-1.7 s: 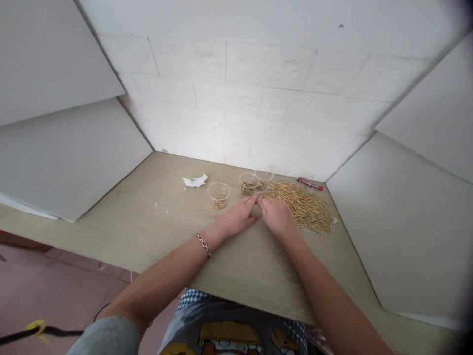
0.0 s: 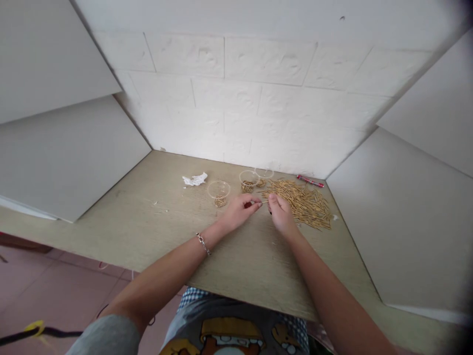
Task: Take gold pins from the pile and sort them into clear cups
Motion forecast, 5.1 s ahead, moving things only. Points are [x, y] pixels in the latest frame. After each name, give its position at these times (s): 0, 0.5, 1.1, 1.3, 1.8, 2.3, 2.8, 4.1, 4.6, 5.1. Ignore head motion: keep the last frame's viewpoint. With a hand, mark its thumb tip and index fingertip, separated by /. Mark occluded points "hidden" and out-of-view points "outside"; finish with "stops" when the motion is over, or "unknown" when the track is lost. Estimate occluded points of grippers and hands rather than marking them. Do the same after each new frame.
left hand: [261, 204]/[262, 207] [259, 203]/[262, 191] [260, 209]/[263, 189] [261, 216]/[270, 200] [262, 221]/[269, 218] [261, 221]/[271, 209] [263, 221]/[272, 209] [250, 203]/[255, 199] [251, 206]/[256, 198] [247, 186]/[253, 196]
right hand: [270, 194]/[271, 209] [263, 202]/[264, 208] [264, 201]/[264, 206] [289, 190]/[287, 195] [259, 183]/[257, 172] [214, 194]/[208, 179] [211, 202]/[212, 177] [221, 208]/[219, 201] [217, 210]/[216, 200] [243, 180]/[239, 179]

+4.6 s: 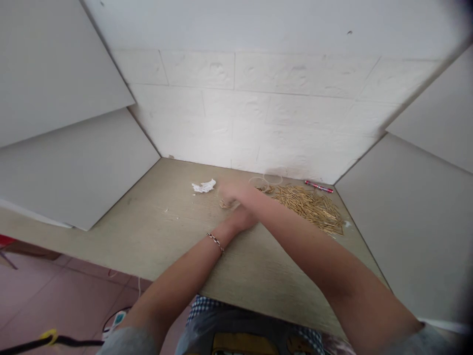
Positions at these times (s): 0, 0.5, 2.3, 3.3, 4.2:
small gold pin fitting: hidden hidden hidden [262, 185] [268, 203]
left hand: [262, 212]/[266, 204] [258, 193]/[264, 202] [271, 216]/[267, 223] [268, 210]/[267, 215] [270, 206]/[269, 209]
right hand: [228, 216]/[227, 206] [254, 186]/[250, 185] [253, 190]/[254, 188] [263, 186]/[260, 188] [269, 204]/[268, 203]

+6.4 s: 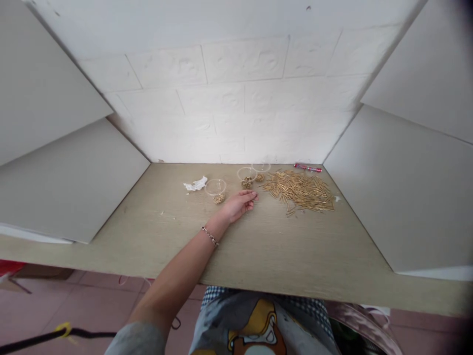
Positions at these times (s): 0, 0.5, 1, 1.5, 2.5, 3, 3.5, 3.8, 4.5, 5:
small gold pin fitting: [257, 194] [256, 193] [247, 189] [255, 195] stops
left hand: [258, 195]/[256, 197] [258, 195]/[256, 196] [249, 188]/[249, 196] [255, 193]/[255, 195] [258, 195]/[258, 199] [254, 195]/[257, 199] stops

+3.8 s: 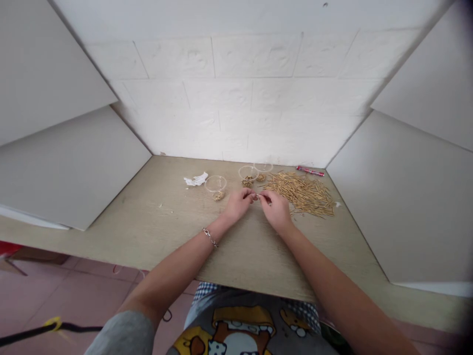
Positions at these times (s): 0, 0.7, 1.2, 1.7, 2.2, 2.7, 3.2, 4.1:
right hand: [260, 196]/[257, 197] [260, 196]/[256, 198] [259, 195]/[256, 197] [260, 196]/[255, 197] [259, 196]/[255, 197] [260, 195]/[256, 195] [260, 194]/[256, 193] [261, 192]/[263, 186]

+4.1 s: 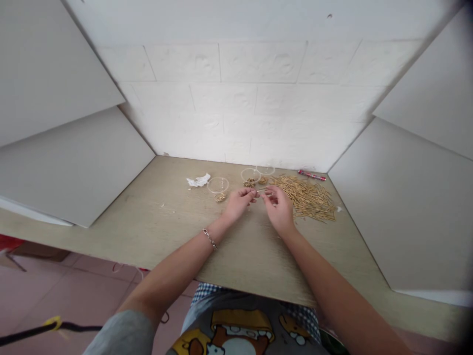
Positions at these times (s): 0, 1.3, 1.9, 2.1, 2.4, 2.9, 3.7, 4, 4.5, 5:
left hand: [257, 192]/[258, 195] [259, 195]/[261, 198] [262, 200]/[262, 209] [255, 195]/[259, 204] [252, 191]/[256, 200] [253, 192]/[257, 201] [253, 191]/[257, 201] [254, 192]/[257, 202] [254, 192]/[259, 199] [261, 198]/[261, 206]
right hand: [263, 195]/[264, 189] [258, 200]/[254, 194] [265, 196]/[261, 197] [264, 197]/[262, 200] [261, 198]/[259, 202] [262, 199]/[261, 203] [264, 199]/[263, 202] [263, 201]/[262, 204] [263, 194]/[266, 202] [266, 191]/[268, 201]

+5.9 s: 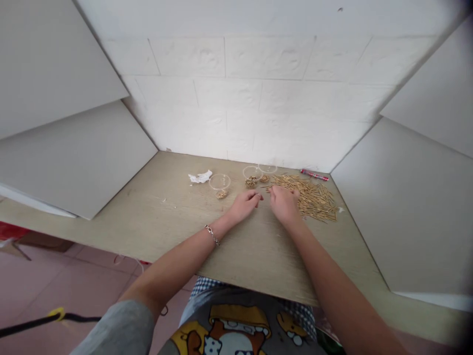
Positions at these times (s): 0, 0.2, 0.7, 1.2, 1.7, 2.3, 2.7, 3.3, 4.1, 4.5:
small gold bead: hidden hidden hidden hidden hidden hidden hidden [265, 163] [269, 193] [269, 194]
left hand: [260, 196]/[263, 202] [258, 194]/[260, 189] [263, 197]/[265, 196] [264, 194]/[265, 194] [260, 192]/[259, 195] [265, 198]/[263, 202] stops
right hand: [270, 193]/[269, 200] [269, 193]/[268, 199] [270, 188]/[273, 200] [268, 190]/[271, 201] [272, 177]/[272, 176] [263, 179]/[265, 175] unknown

